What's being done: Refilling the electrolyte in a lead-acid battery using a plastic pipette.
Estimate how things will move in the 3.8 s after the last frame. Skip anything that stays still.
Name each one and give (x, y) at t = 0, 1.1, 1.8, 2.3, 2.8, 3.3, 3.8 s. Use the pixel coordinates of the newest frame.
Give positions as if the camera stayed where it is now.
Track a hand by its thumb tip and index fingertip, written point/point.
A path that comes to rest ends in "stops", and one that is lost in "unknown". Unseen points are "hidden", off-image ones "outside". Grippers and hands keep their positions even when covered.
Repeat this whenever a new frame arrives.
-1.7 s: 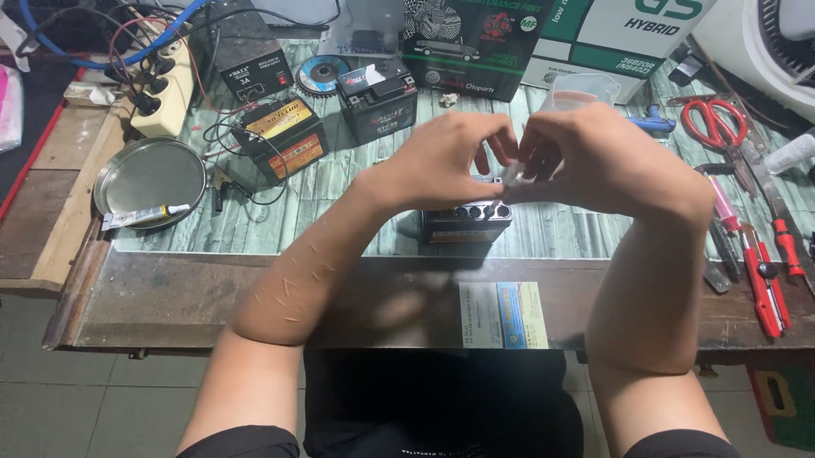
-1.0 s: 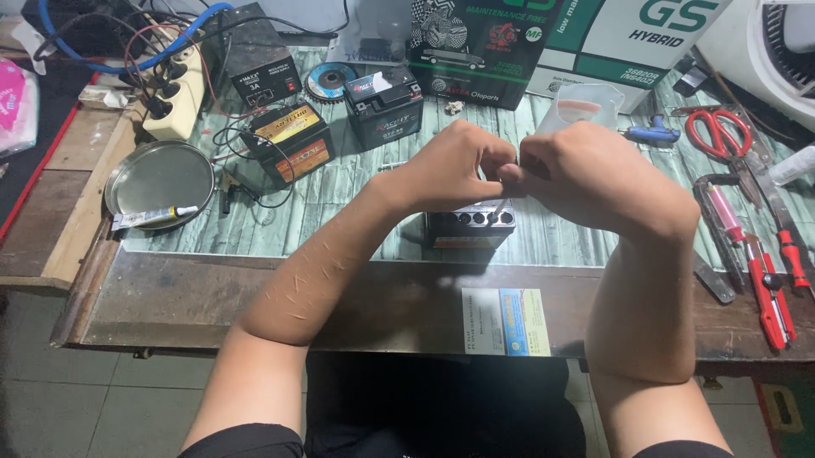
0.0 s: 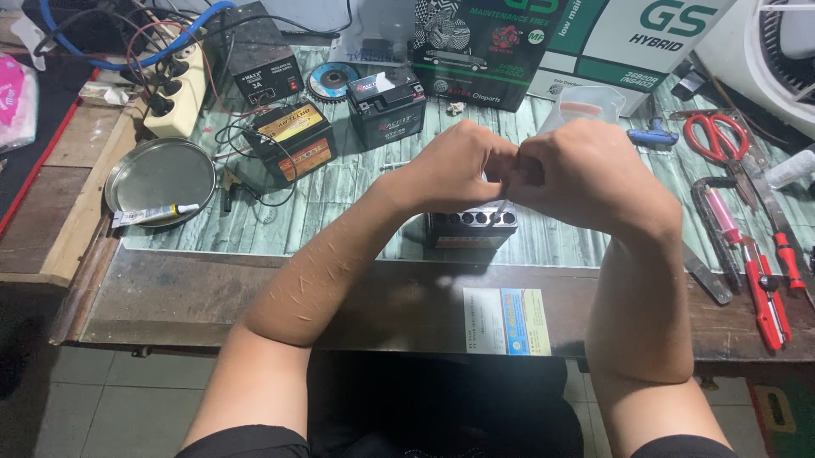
thin clear plastic syringe (pipette): (506, 191) (509, 190) (512, 187) (516, 183) (519, 166) (512, 185) (517, 178)
left hand: (512, 187)/(503, 193) (528, 190)/(503, 192) (523, 190)/(503, 191) (526, 198)/(505, 190) (518, 190)/(505, 186) (533, 197)/(504, 193) (534, 193)/(518, 194)
right hand: (528, 175)/(564, 187) (506, 177)/(560, 174) (538, 156)/(559, 167) (535, 162)/(552, 169) (504, 165)/(555, 167) (514, 157)/(554, 167) (507, 150)/(553, 161)

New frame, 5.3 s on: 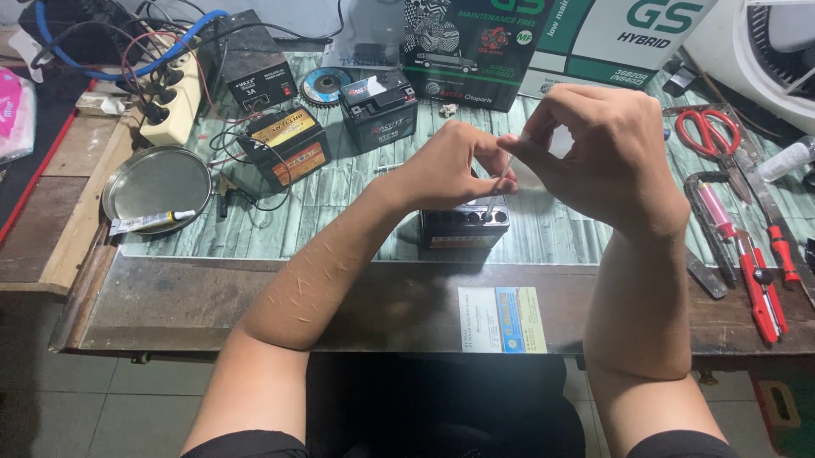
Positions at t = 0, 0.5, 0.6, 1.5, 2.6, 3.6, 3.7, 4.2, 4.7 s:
thin clear plastic syringe (pipette): (506, 169) (506, 168) (506, 168) (516, 161) (518, 115) (629, 65) stops
left hand: (520, 190)/(499, 192) (520, 187)/(495, 189) (520, 189)/(496, 189) (515, 202)/(506, 191) (532, 153)/(510, 151) (481, 92)/(483, 102) (478, 91)/(482, 104) stops
right hand: (495, 139)/(548, 148) (498, 135)/(553, 147) (497, 134)/(551, 146) (501, 150)/(530, 138) (501, 134)/(564, 17) (651, 35)/outside (652, 40)/(710, 7) (644, 34)/(698, 12) (640, 36)/(677, 15)

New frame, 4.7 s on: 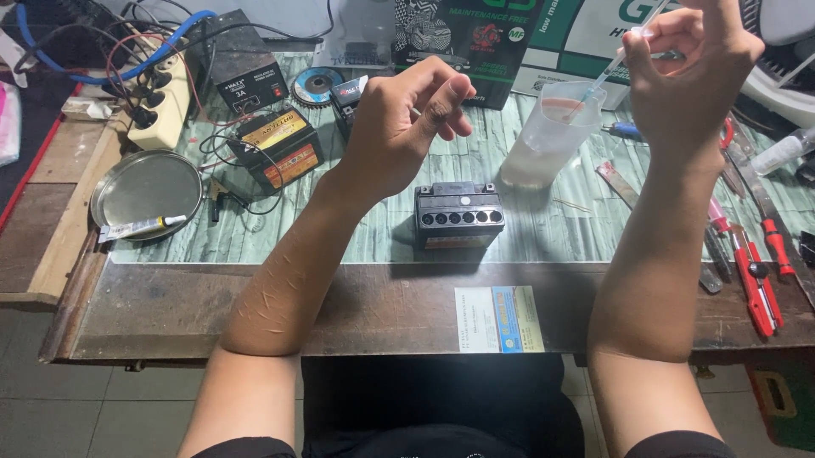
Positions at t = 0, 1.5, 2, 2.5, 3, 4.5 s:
thin clear plastic syringe (pipette): (616, 60) (470, 155) (475, 164) (465, 180) (459, 196) (489, 167)
left hand: (463, 83)/(470, 104) (460, 131)/(466, 133) (460, 140)/(460, 139) (450, 181)/(458, 156) (477, 170)/(450, 169) (489, 162)/(459, 170)
right hand: (629, 29)/(666, 7) (466, 164)/(483, 143) (473, 170)/(484, 146) (461, 196)/(472, 167) (458, 195)/(472, 183) (458, 221)/(473, 219)

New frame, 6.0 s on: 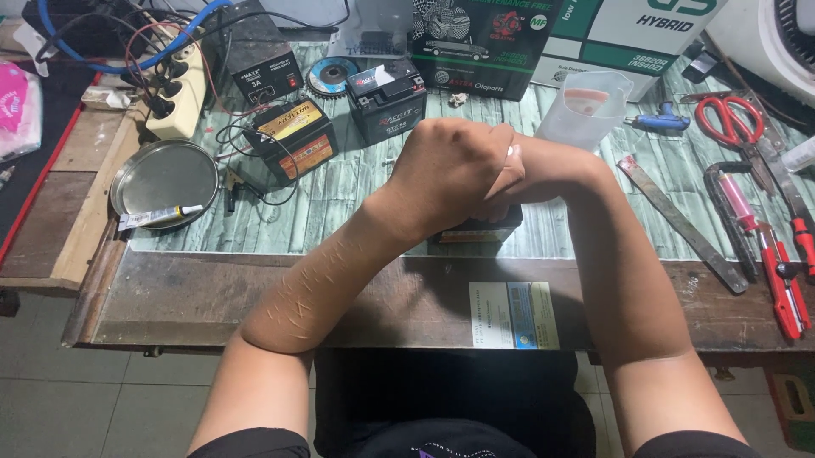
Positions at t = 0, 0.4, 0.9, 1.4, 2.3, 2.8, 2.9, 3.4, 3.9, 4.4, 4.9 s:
thin clear plastic syringe (pipette): (511, 155) (512, 155) (513, 156) (513, 156) (512, 157) (511, 155) (509, 152) (492, 141) (581, 62) (670, 59) (667, 50)
left hand: (515, 155)/(486, 160) (513, 155)/(490, 162) (519, 152)/(490, 163) (519, 149)/(487, 166) (518, 152)/(485, 168) (510, 150)/(484, 164) (511, 145)/(483, 162) (507, 114)/(482, 139) (501, 116)/(471, 112) (530, 203)/(509, 190) (568, 440)/(568, 450)
right hand: (482, 216)/(490, 194) (462, 195)/(482, 190) (464, 185)/(480, 185) (495, 193)/(502, 197) (469, 166)/(470, 182) (475, 161)/(469, 182) (473, 194)/(491, 196) (484, 196)/(498, 172) (551, 89)/outside (690, 3)/outside (687, 10)/outside

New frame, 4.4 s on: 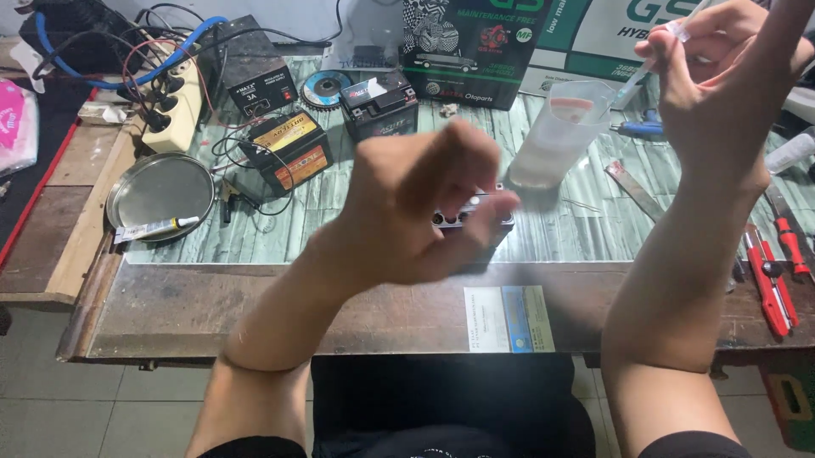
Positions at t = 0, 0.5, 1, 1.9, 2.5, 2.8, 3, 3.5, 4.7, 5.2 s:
thin clear plastic syringe (pipette): (647, 66) (645, 58) (638, 55) (627, 55) (655, 39) (527, 138) (482, 160) stops
left hand: (514, 203)/(494, 192) (561, 437)/(561, 447) (458, 454)/(374, 455) (266, 445)/(244, 366) (344, 221)/(315, 210) (381, 145)/(384, 130) (401, 136)/(395, 130) (404, 138)/(404, 131) (422, 145)/(422, 131) (419, 152)/(426, 134)
right hand: (663, 14)/outside (662, 20)/outside (656, 11)/outside (636, 23)/(659, 16) (674, 1)/(697, 2) (523, 126)/(570, 93) (474, 156)/(502, 134) (472, 159)/(493, 142) stops

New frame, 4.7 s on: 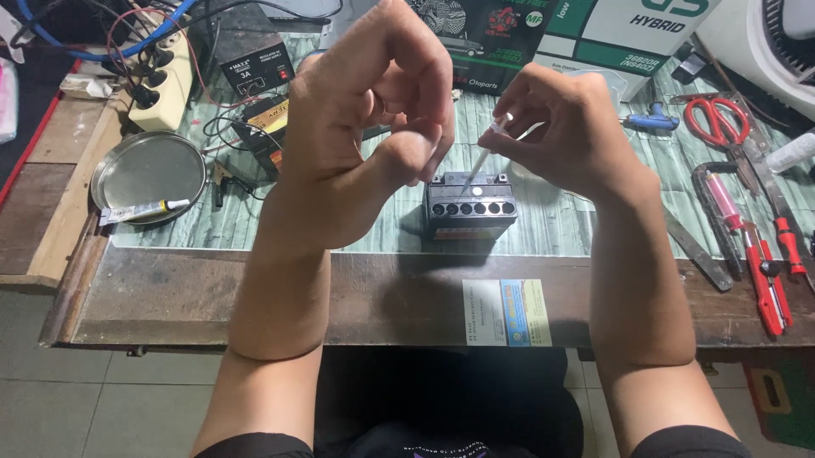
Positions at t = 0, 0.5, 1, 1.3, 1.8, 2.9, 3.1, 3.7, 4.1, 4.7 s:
thin clear plastic syringe (pipette): (488, 148) (484, 150) (479, 178) (483, 164) hidden hidden hidden (483, 160) hidden hidden
left hand: (441, 130)/(441, 116) (436, 138)/(445, 119) (458, 131)/(448, 119) (489, 167)/(463, 148) (467, 147)/(443, 166) (476, 164)/(456, 180) (478, 160)/(457, 175) (482, 154)/(460, 161) (482, 155)/(460, 166) (493, 162)/(465, 179)
right hand: (479, 145)/(508, 122) (475, 150)/(504, 126) (464, 203)/(468, 174) (465, 197)/(498, 186) (453, 204)/(457, 191) (458, 203)/(464, 201) (458, 202)/(463, 200) (474, 184)/(468, 170) (475, 181)/(470, 171) (478, 185)/(483, 187)

